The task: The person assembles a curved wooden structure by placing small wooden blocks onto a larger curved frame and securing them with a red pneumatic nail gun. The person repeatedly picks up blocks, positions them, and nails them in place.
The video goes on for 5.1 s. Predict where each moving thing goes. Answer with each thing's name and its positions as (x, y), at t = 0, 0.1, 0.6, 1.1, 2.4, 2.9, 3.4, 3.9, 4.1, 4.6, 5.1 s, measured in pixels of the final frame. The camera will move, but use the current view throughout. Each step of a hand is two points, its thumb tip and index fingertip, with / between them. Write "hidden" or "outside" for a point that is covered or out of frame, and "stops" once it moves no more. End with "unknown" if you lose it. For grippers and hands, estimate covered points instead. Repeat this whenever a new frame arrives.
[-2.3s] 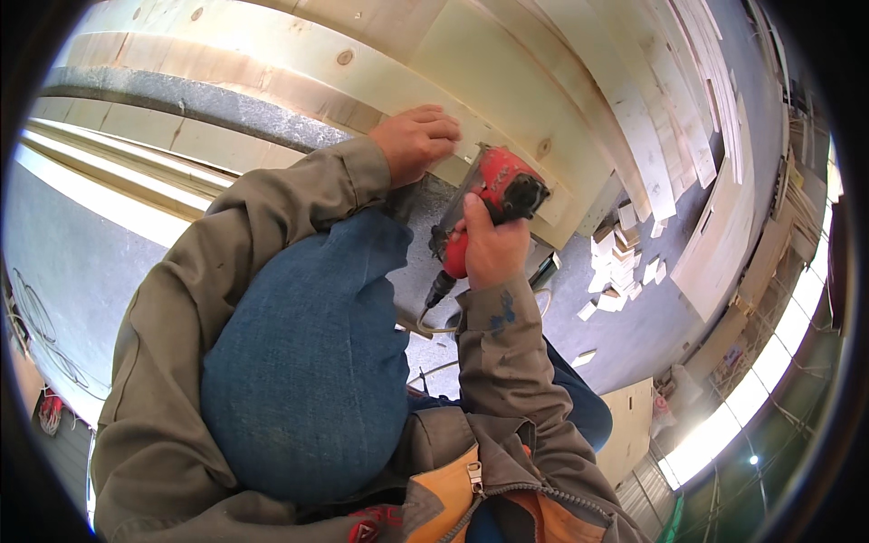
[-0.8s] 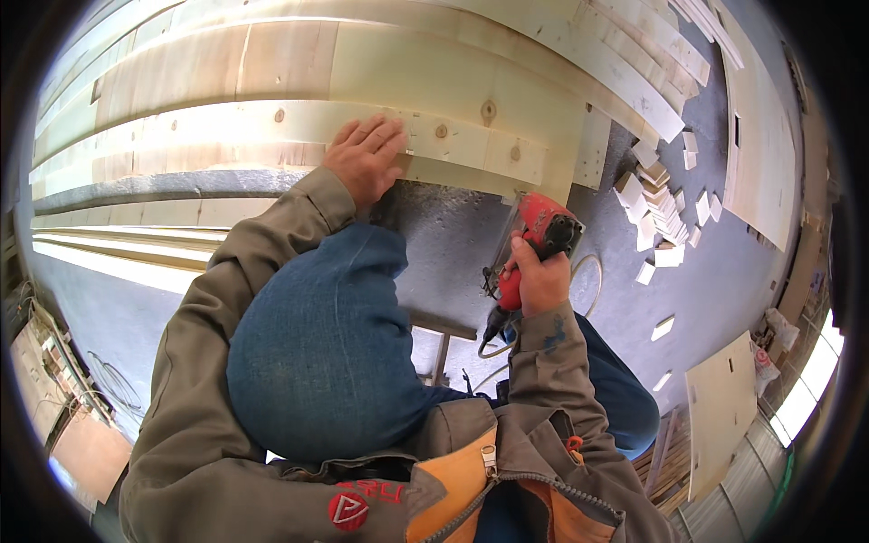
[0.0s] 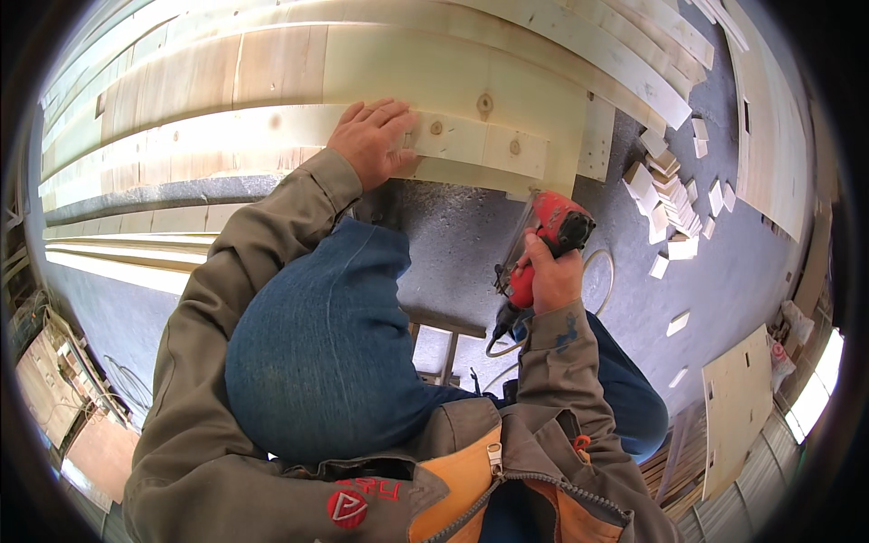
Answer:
red pneumatic nail gun: (546, 244) (548, 247) (615, 293) (691, 271) (665, 329) (637, 313) (628, 293) stops
small wooden block: (637, 179) (637, 179) (637, 179) (637, 179) (637, 179) (637, 179) (637, 179) (637, 179) (631, 175) (639, 172) (515, 158)
long knotted wooden plank: (265, 126) (265, 126) (265, 126) (267, 127) (225, 136) (242, 134) (256, 130) (316, 120) stops
left hand: (403, 153)/(412, 112) (404, 149)/(412, 113) (400, 147)/(404, 111) (424, 159)/(446, 111) (364, 162)/(381, 111) (369, 158)/(373, 112) (402, 162)/(416, 117) (402, 162)/(426, 116) (396, 165)/(423, 121) (401, 164)/(426, 120) (414, 163)/(434, 121)
right hand: (528, 236)/(527, 235) (531, 237)/(530, 235) (544, 241)/(544, 241) (664, 240)/(661, 248) (605, 307)/(610, 314) (577, 301)/(589, 302) (626, 308)/(641, 305) (656, 207)/(673, 179) (632, 193)/(647, 163) (621, 189)/(648, 154) (509, 182)/(522, 130)

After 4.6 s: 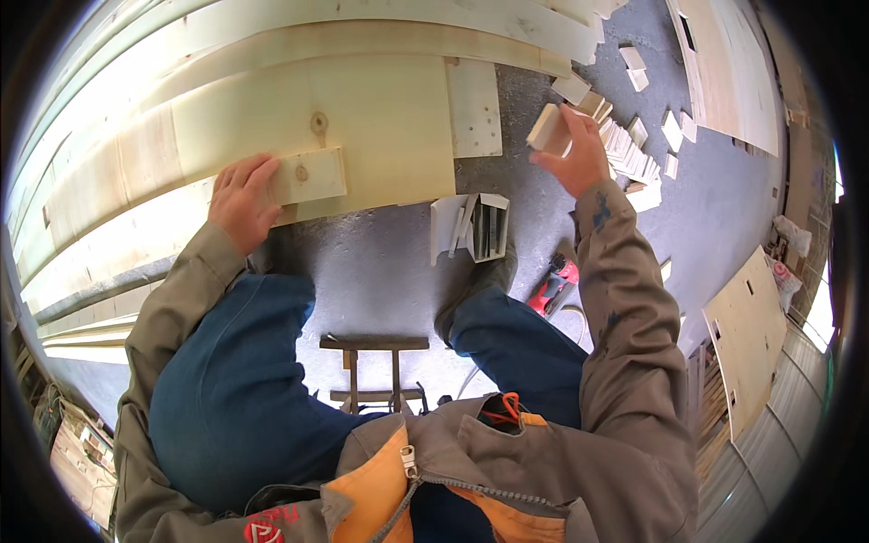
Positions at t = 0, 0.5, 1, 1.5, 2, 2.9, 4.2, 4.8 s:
small wooden block: (549, 130) (374, 167) (377, 165) (372, 166) (369, 167) (372, 167) stops
left hand: (270, 210)/(274, 161) (281, 206)/(281, 159) (283, 204)/(283, 157) (283, 207)/(281, 155) (346, 198)/(345, 139) (350, 192)/(350, 139) (352, 192)/(349, 140) (337, 185)/(340, 137)
right hand: (534, 156)/(561, 104) (386, 191)/(381, 131) (398, 185)/(393, 133) (386, 188)/(388, 136) (384, 188)/(386, 137) (394, 188)/(395, 135) (391, 187)/(393, 135) (579, 256)/(590, 247)

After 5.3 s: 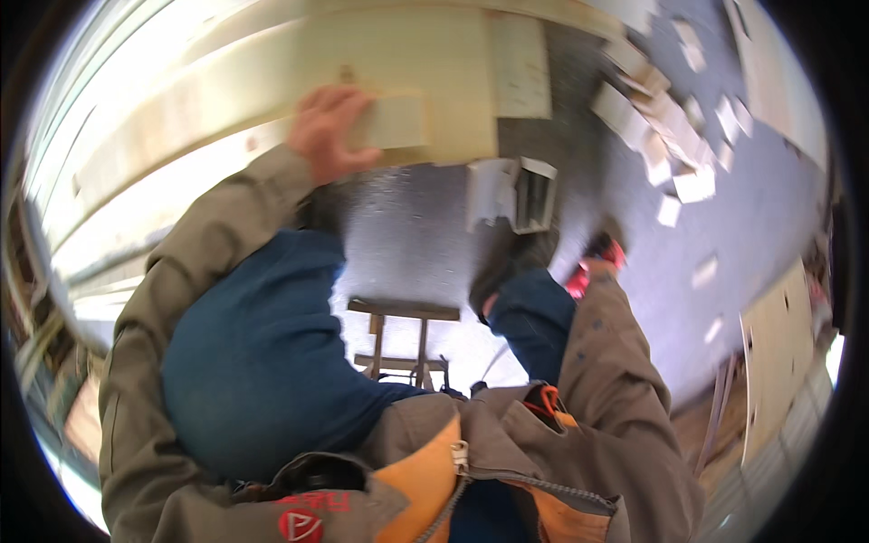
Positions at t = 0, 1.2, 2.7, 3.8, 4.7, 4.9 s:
red pneumatic nail gun: (595, 265) (270, 240) (343, 191) (338, 167) (344, 162) (344, 163)
right hand: (577, 261)/(581, 264) (382, 240)/(402, 210) (360, 225)/(376, 203) (354, 204)/(373, 178) (352, 204)/(366, 176) (348, 204)/(363, 177)

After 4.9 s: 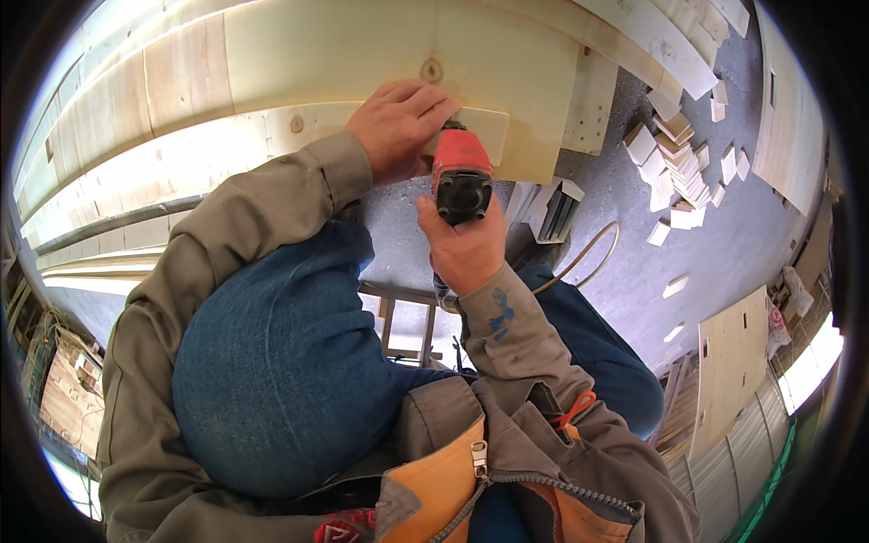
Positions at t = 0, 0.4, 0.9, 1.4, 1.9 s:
red pneumatic nail gun: (460, 187) (466, 190) (470, 200) (471, 210) (469, 179)
left hand: (436, 143)/(458, 105) (435, 144)/(458, 106) (440, 149)/(459, 106) (410, 155)/(421, 84) (395, 154)/(407, 95)
right hand: (418, 208)/(437, 182) (421, 210)/(436, 181) (426, 221)/(442, 195) (429, 225)/(448, 202) (424, 194)/(445, 175)

